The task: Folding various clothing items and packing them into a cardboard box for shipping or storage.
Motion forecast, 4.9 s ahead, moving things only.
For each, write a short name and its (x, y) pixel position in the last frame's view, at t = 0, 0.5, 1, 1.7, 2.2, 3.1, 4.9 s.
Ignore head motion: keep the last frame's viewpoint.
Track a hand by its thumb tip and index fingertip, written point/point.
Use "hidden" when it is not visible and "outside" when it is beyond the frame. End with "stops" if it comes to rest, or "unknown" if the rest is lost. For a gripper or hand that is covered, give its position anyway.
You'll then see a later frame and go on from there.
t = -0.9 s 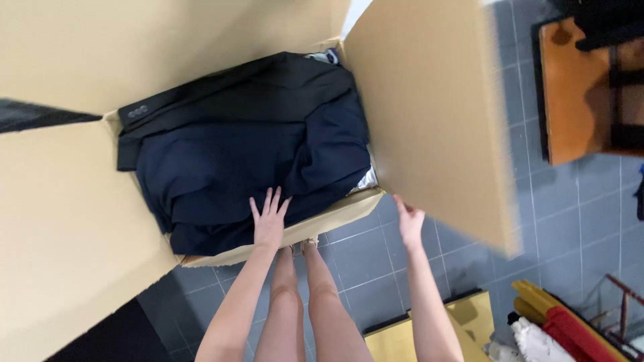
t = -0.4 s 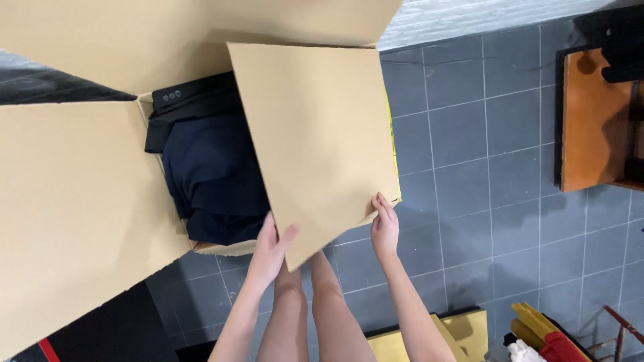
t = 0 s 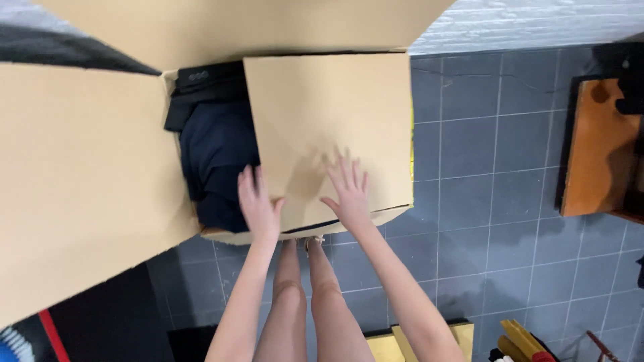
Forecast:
large cardboard box: (294, 144) (294, 137) (292, 135) (285, 135) (289, 136) (285, 132) (285, 143)
navy blue garment: (218, 164) (218, 164) (218, 164) (226, 160) (214, 152) (219, 152) (235, 154)
left hand: (283, 197)/(262, 168) (281, 216)/(280, 162) (281, 216)/(279, 166) (255, 207)/(252, 205) (239, 196)/(236, 190) (235, 200)/(215, 158) (193, 285)/(191, 255)
right hand: (321, 198)/(327, 166) (296, 170)/(286, 119) (294, 169)/(287, 119) (281, 239)/(262, 188) (289, 216)/(268, 174) (289, 217)/(270, 175) (296, 208)/(274, 176)

